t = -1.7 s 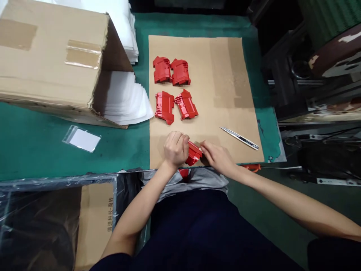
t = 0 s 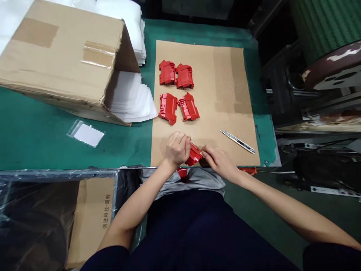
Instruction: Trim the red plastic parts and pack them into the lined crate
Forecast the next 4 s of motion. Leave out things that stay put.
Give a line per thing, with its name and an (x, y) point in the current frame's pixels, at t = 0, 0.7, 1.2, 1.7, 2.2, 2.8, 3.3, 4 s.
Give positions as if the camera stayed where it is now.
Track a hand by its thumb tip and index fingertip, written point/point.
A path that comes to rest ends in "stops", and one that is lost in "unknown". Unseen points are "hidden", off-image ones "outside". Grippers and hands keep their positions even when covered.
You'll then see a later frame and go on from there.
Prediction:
assembled red plastic housing: (193, 154) (184, 150) (185, 146) (188, 144) (191, 146) stops
small beige pad: (201, 151) (203, 161) (205, 170) (203, 143) (202, 142) (204, 146) stops
left hand: (187, 140)/(190, 143) (182, 148)/(170, 133) (180, 163)/(193, 148) (192, 156)/(191, 137) stops
right hand: (201, 150)/(200, 155) (198, 156)/(194, 157) (208, 168)/(200, 167) (203, 143)/(196, 141) (202, 142)/(200, 141) (203, 143)/(201, 142) (204, 144)/(203, 136) (202, 144)/(199, 139)

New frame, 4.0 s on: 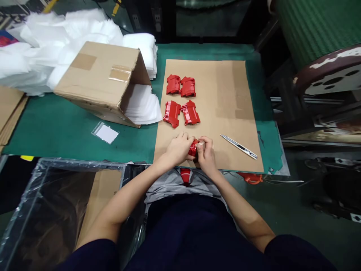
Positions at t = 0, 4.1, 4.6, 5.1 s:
assembled red plastic housing: (192, 149) (199, 191) (202, 224) (192, 193)
small beige pad: (200, 145) (202, 132) stops
white foam pouch: hidden (139, 105) (166, 130) (202, 164)
left hand: (191, 157)/(192, 141) (141, 93)/(135, 89) unknown
right hand: (198, 145)/(196, 140) (193, 200)/(202, 185) outside/(215, 267) (210, 196)/(205, 203)

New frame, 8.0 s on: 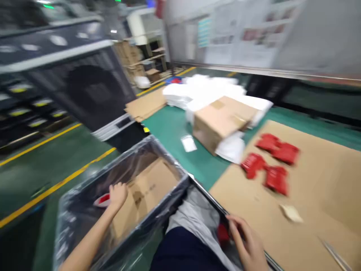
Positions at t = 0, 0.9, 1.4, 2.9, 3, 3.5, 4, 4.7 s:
assembled red plastic housing: (104, 199) hidden hidden (122, 194) stops
red plastic housing half: (276, 180) (300, 180) (272, 238) (243, 250) (246, 250) (254, 217) (266, 199) (266, 199)
red plastic housing half: (253, 165) (253, 165) (253, 165) (253, 165) (253, 165) (253, 165) (261, 161) (248, 152)
silver utility knife: (337, 257) outside outside (297, 254) (290, 250) (313, 242) outside outside
white foam pouch: (103, 201) hidden hidden (127, 197) stops
left hand: (124, 189)/(126, 188) (308, 196)/(316, 179) (274, 236)/(287, 227) (245, 217)/(277, 267) (248, 217)/(278, 266) (267, 216)/(259, 209) (271, 179)/(265, 157) (263, 163)/(240, 141)

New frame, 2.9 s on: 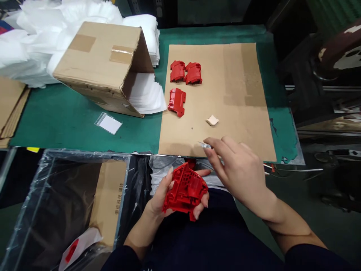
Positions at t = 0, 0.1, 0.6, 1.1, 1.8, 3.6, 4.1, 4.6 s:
red plastic housing half: (186, 191) (187, 189) (189, 152) (193, 128) stops
red plastic housing half: (177, 102) (177, 102) (177, 102) (177, 98) (162, 97) hidden hidden (164, 174)
silver utility knife: (217, 153) (213, 154) (222, 131) (232, 156) (228, 161) (267, 180) (266, 184) (260, 175)
left hand: (172, 168)/(209, 177) (175, 165)/(210, 175) (193, 145)/(191, 140) (189, 109)/(176, 93) (172, 100)/(147, 90) unknown
right hand: (203, 154)/(202, 149) (197, 157)/(196, 149) (210, 125)/(214, 135) (222, 149)/(221, 156) (226, 156)/(222, 162) (199, 206)/(214, 190) (197, 193)/(215, 189) (199, 211)/(210, 187)

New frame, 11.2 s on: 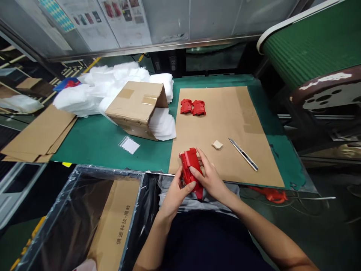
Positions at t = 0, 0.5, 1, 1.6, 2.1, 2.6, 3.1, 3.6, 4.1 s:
red plastic housing half: (192, 165) (197, 168) (205, 179) (198, 175) (198, 158) (204, 153) (203, 161) (198, 157) (200, 162)
red plastic housing half: (187, 169) (194, 174) (200, 192) (190, 172) (196, 159) (202, 154) (202, 160) (197, 156) (196, 154)
small beige pad: (217, 145) (217, 145) (217, 145) (217, 145) (217, 145) (217, 145) (217, 145) (209, 150) (206, 155)
left hand: (195, 181)/(188, 162) (204, 187)/(195, 164) (188, 180)/(205, 177) (178, 145)/(193, 164) (178, 149)/(184, 147) (190, 141)/(194, 145) (196, 148)/(199, 146) (190, 140)/(195, 145) (189, 140)/(195, 145)
right hand: (190, 168)/(193, 149) (199, 173)/(205, 150) (216, 177)/(207, 170) (190, 186)/(197, 168) (202, 166)/(203, 156) (209, 143)/(213, 145) (212, 155)/(211, 162) (207, 149)/(205, 150) (205, 152)/(205, 156)

